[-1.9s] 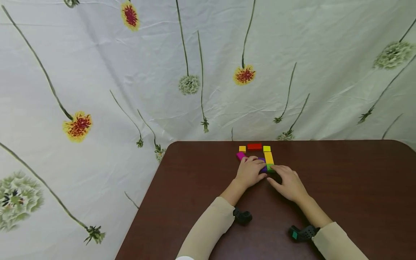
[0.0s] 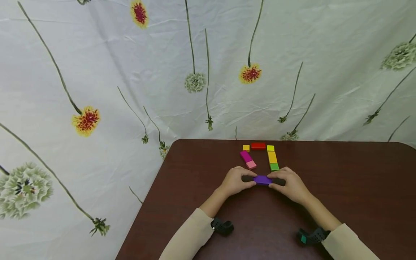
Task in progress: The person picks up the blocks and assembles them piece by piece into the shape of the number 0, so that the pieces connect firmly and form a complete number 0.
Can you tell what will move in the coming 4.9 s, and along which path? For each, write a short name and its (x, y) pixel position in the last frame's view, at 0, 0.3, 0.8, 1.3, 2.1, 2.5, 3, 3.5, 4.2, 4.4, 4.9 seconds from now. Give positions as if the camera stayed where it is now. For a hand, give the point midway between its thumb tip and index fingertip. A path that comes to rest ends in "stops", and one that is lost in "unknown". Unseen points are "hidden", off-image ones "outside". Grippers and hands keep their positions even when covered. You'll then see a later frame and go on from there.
purple rectangular block: (263, 180) (262, 191) (263, 203) stops
green square block: (274, 167) (274, 167) (274, 167) (274, 167) (274, 167) (274, 168) (274, 169) (277, 178) (277, 193) stops
left hand: (248, 179) (247, 190) (248, 202) stops
right hand: (259, 181) (259, 192) (259, 203) (260, 202) (267, 166) (268, 169) (268, 169) (272, 179) (271, 195) stops

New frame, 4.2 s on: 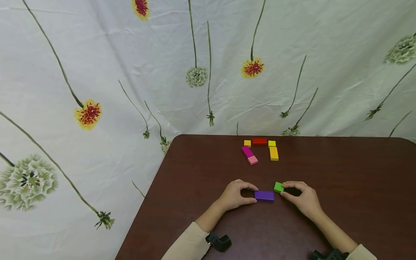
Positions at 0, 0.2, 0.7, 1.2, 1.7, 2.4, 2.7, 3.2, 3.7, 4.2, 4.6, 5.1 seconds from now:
light pink square block: (252, 160) (252, 160) (252, 160) (252, 160) (252, 160) (252, 160) (252, 160) (253, 160) (253, 162) (249, 173) (247, 183) (248, 187)
left hand: (249, 195) (249, 195) (249, 195) (249, 195) (249, 195) (248, 188) (243, 169) (244, 160) (243, 162) (240, 173) (239, 184) (240, 189)
right hand: (272, 189) (272, 191) (272, 192) (271, 192) (263, 192) stops

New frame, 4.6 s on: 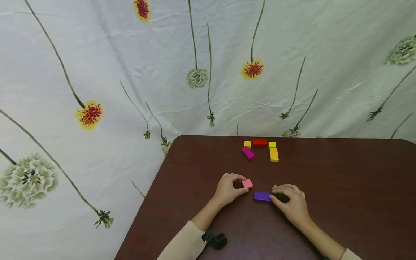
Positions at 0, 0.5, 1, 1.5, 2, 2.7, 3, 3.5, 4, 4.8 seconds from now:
left hand: (239, 185) (240, 190) (239, 191) (239, 191) (244, 190) (248, 191) stops
right hand: (262, 195) (262, 195) (262, 195) (262, 195) (262, 195) (262, 194) (262, 194) (262, 194) (263, 194) (267, 153)

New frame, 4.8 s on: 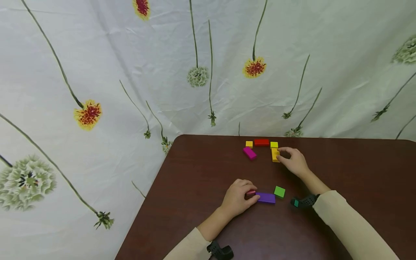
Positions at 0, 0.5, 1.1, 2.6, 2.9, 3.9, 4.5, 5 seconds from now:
yellow rectangular block: (276, 155) (275, 155) (275, 155) (280, 176) stops
right hand: (269, 153) (267, 151) (267, 155) (272, 176) (273, 176) (275, 174) (271, 183) (269, 186)

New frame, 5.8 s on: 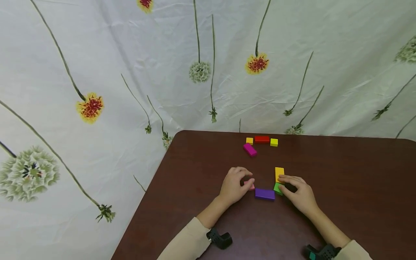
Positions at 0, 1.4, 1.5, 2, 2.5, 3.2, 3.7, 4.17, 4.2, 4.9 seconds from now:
magenta rectangular block: (250, 149) (249, 154) (250, 157) (246, 169) (247, 171) stops
left hand: (244, 177) (240, 153) (240, 156) (237, 168) (238, 170) (239, 172) (239, 172) (246, 179) stops

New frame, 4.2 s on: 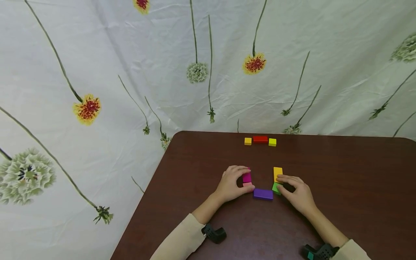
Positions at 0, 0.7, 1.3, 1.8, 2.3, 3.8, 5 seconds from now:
lemon yellow square block: (272, 142) (272, 142) (272, 142) (272, 142) (271, 142) (273, 162) (273, 162)
right hand: (268, 183) (268, 182) (271, 163) (268, 143) (265, 143) (269, 161) (269, 163)

